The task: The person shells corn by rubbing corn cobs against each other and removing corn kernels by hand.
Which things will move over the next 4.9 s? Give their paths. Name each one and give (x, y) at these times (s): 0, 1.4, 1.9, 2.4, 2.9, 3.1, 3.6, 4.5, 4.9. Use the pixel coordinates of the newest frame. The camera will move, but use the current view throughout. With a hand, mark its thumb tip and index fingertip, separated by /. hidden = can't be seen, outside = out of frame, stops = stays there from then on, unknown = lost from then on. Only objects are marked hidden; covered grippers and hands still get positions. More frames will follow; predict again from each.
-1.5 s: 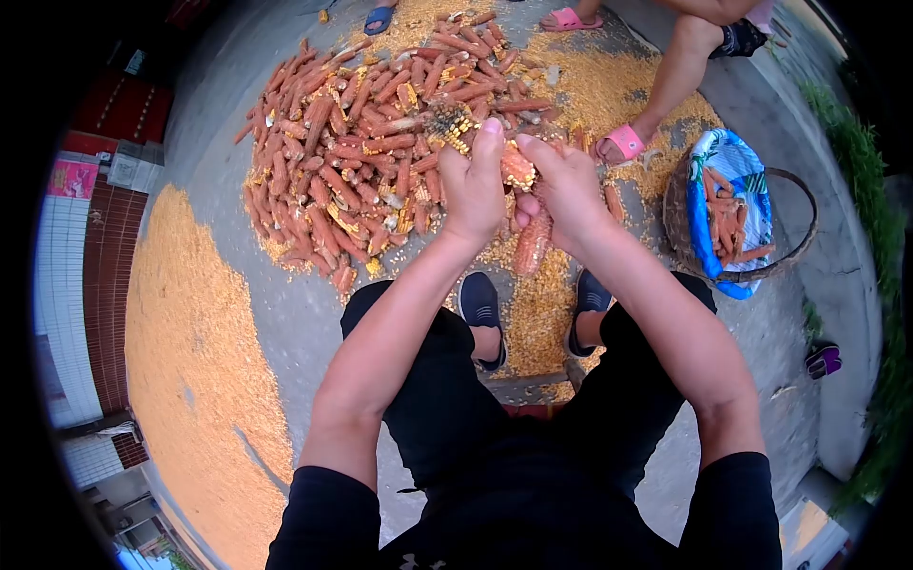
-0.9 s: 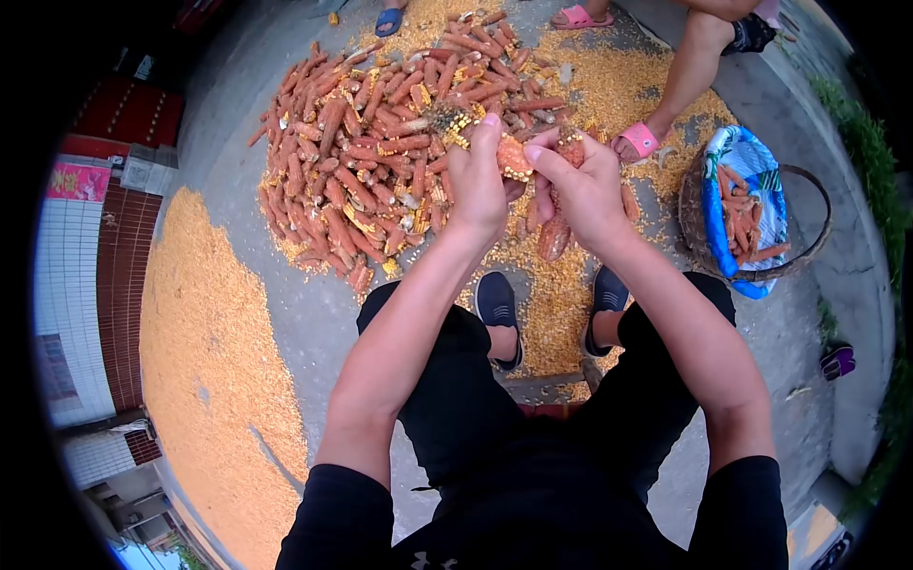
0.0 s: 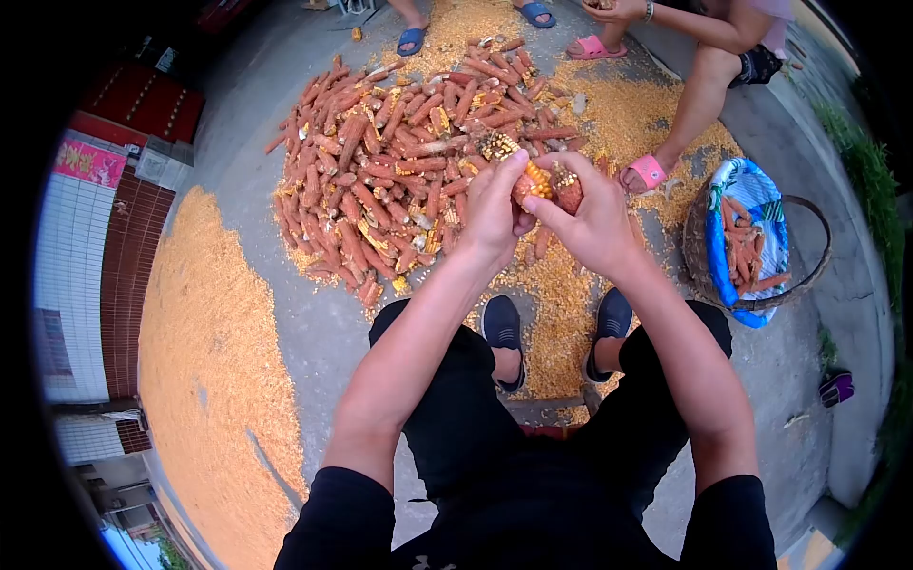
partly shelled corn cob with a dark end: (516, 164) (518, 155) (539, 154) (548, 192) (541, 189) (537, 188) (531, 196) stops
bare reddish corn cob: (568, 197) (581, 240) (603, 219) (603, 220) (582, 228) stops
left hand: (521, 152)/(528, 180) (517, 148)/(558, 164) (498, 165)/(538, 157) (564, 195)/(575, 187) (561, 197)/(563, 214) (569, 193)/(570, 198) (556, 220)/(570, 168) (554, 223)/(569, 185) (551, 233)/(567, 187)
right hand: (531, 203)/(547, 165) (555, 171)/(546, 170) (578, 172)/(569, 147) (573, 164)/(564, 156) (559, 174)/(558, 186) (560, 174)/(553, 175) (548, 182)/(546, 168) (548, 196)/(547, 169) (553, 201)/(545, 175)

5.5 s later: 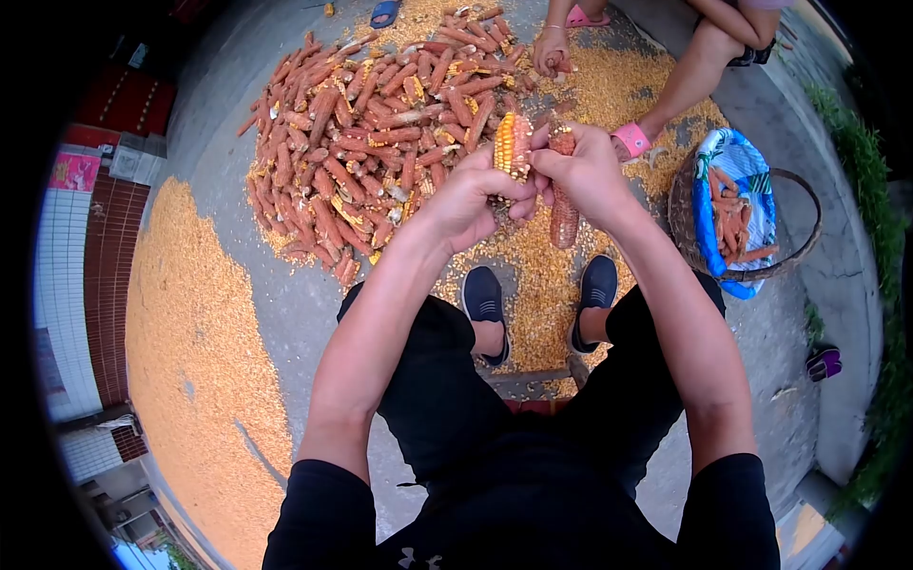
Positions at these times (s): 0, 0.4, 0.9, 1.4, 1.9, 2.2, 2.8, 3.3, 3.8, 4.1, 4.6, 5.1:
partly shelled corn cob with a dark end: (511, 160) (504, 153) (512, 165) (504, 150) (518, 153) (518, 157) (525, 142) (522, 142) (531, 141) (525, 141) (523, 150) (528, 149)
bare reddish corn cob: (564, 192) (563, 191) (555, 177) (573, 173) (569, 165) (561, 170) (574, 193) (570, 194) (577, 192) (565, 197) (573, 203) (576, 199)
left hand: (527, 188)/(549, 148) (517, 152)/(544, 149) (504, 128)/(549, 164) (493, 123)/(538, 140) (508, 129)/(540, 129) (511, 134)/(538, 148) (513, 125)/(535, 122) (515, 128)/(543, 128) (535, 137)/(552, 126) (538, 151)/(547, 131) (515, 137)/(548, 134) (519, 135)/(547, 127)
right hand: (530, 154)/(528, 152) (530, 157)/(528, 150) (542, 173)/(536, 138) (548, 155)/(552, 135) (535, 150)/(541, 137) (533, 156)/(534, 143) (537, 154)/(542, 151) (539, 143)/(537, 140) (550, 138)/(546, 133) (535, 146)/(534, 131) (548, 152)/(542, 145) (547, 140)/(544, 135)

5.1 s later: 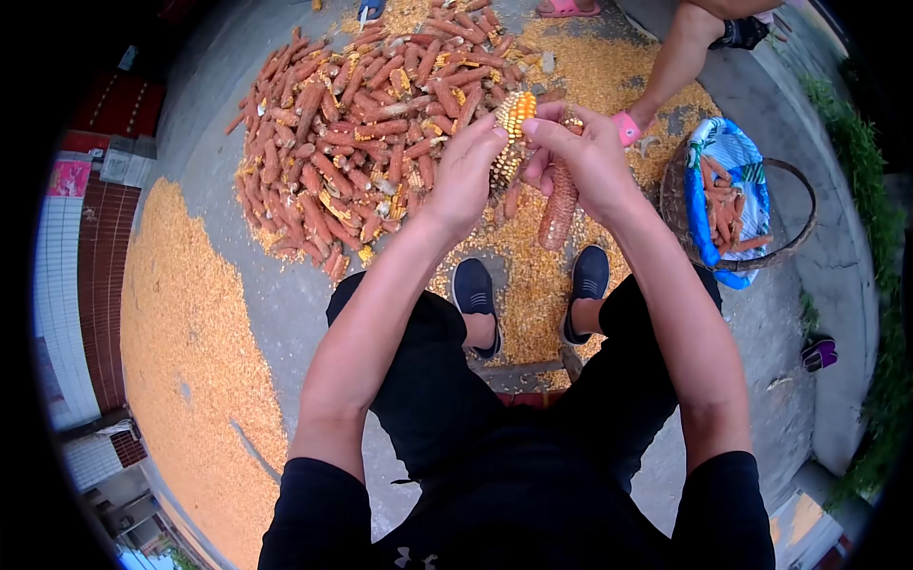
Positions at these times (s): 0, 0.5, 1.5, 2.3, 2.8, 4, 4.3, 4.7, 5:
partly shelled corn cob with a dark end: (511, 138) (527, 138) (530, 138) (521, 157) (520, 151) (528, 150) (526, 164) (531, 161) (537, 172)
bare reddish corn cob: (562, 188) (566, 194) (564, 190) (558, 193) (565, 188) (588, 183) (591, 184) (586, 198) (589, 204)
left hand: (501, 124)/(531, 115) (519, 147)/(537, 148) (519, 149)/(529, 153) (526, 130)/(554, 154) (519, 121)/(556, 145) (544, 170)/(541, 149) (546, 185)/(541, 154) (548, 184)/(544, 157) (553, 191)/(550, 171)
right hand: (530, 128)/(528, 124) (531, 145)/(543, 137) (541, 141)/(532, 121) (545, 124)/(532, 119) (554, 112)/(535, 108) (561, 120)/(546, 117) (547, 132)/(544, 135) (552, 129)/(546, 135) (550, 143)/(544, 144)

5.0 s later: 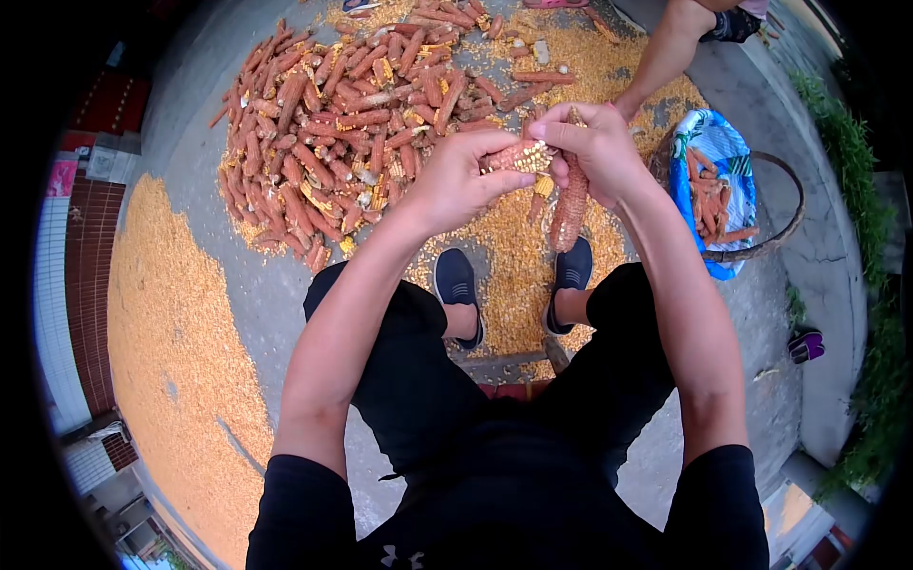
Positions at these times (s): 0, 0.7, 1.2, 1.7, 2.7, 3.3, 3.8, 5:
partly shelled corn cob with a dark end: (516, 158) (483, 142) (503, 145) (498, 149) (501, 145) (487, 138) (485, 140) hidden
bare reddish corn cob: (571, 191) (569, 194) (552, 187) (553, 191) (547, 195) (548, 194) (579, 213) (677, 165)
left hand: (533, 177)/(530, 158) (476, 111)/(510, 126) (499, 113)/(528, 138) (492, 115)/(521, 144) (496, 115)/(529, 138) (476, 105)/(510, 144) (474, 104)/(528, 121) (462, 110)/(464, 106)
right hand: (530, 128)/(525, 130) (533, 123)/(524, 131) (520, 127)/(521, 139) (522, 142)/(515, 151) (523, 130)/(522, 154) (520, 132)/(516, 146) (524, 148)/(519, 150) (710, 112)/(696, 114)

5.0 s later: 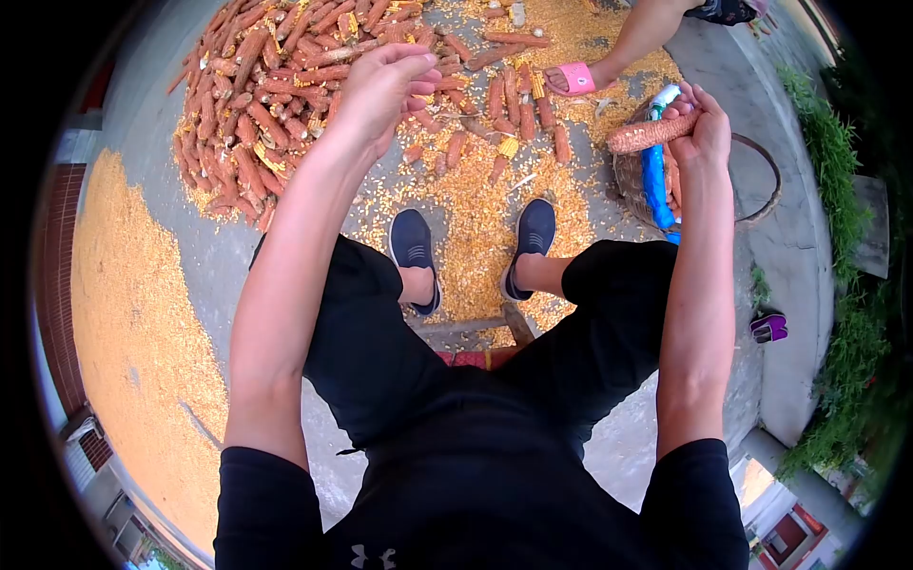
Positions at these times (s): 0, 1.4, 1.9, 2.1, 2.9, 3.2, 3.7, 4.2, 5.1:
bare reddish corn cob: (656, 133) (487, 95) (507, 182) (493, 183) (482, 59) (441, 67) (545, 57) (535, 46) (531, 69)
corn cob with a yellow kernel tip: (502, 160) (502, 160) (504, 155) (501, 158) (427, 23) (391, 14) (411, 8) (477, 32) (478, 62)
left hand: (428, 56)/(430, 53) (449, 79)/(432, 60) (428, 82)/(432, 53) (425, 82)/(429, 53) (460, 32)/(459, 47) (423, 16)/(438, 24) outside/(462, 18) (492, 16)/(512, 55) (499, 48)/(508, 81)
right hand: (697, 84)/(681, 85) (481, 57)/(472, 66) (495, 161)/(502, 167) (476, 163)/(485, 169) (473, 72)/(484, 34) (441, 94)/(448, 32) (548, 7)/(532, 17) outside/(506, 23) (511, 39)/(503, 45)

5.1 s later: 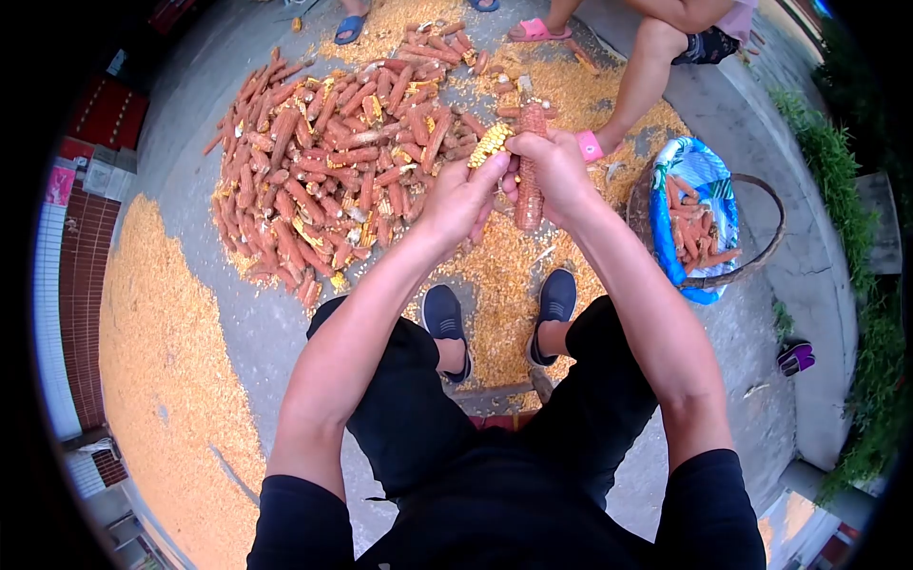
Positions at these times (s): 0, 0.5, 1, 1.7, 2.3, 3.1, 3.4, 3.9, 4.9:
bare reddish corn cob: (531, 168) (523, 177) (533, 142) (530, 151) (539, 146) (536, 149) (534, 142) (522, 153) (525, 138)
corn cob with a yellow kernel tip: (485, 171) (475, 180) (489, 172) (491, 189) (483, 174) (488, 176) (492, 181) (488, 183) (481, 181)
left hand: (502, 153)/(514, 179) (501, 157)/(505, 191) (496, 192)/(492, 165) (499, 205)/(507, 180) (504, 191)/(498, 188) (503, 196)/(499, 181) (507, 206)/(504, 199) (488, 207)/(481, 173) (504, 203)/(506, 183)
right hand: (511, 143)/(506, 149) (505, 154)/(496, 156) (534, 103)/(514, 123) (497, 139)/(498, 140) (530, 102)/(504, 123) (520, 109)/(506, 126) (504, 117)/(506, 129) (498, 125)/(497, 128) (494, 114)/(502, 124)

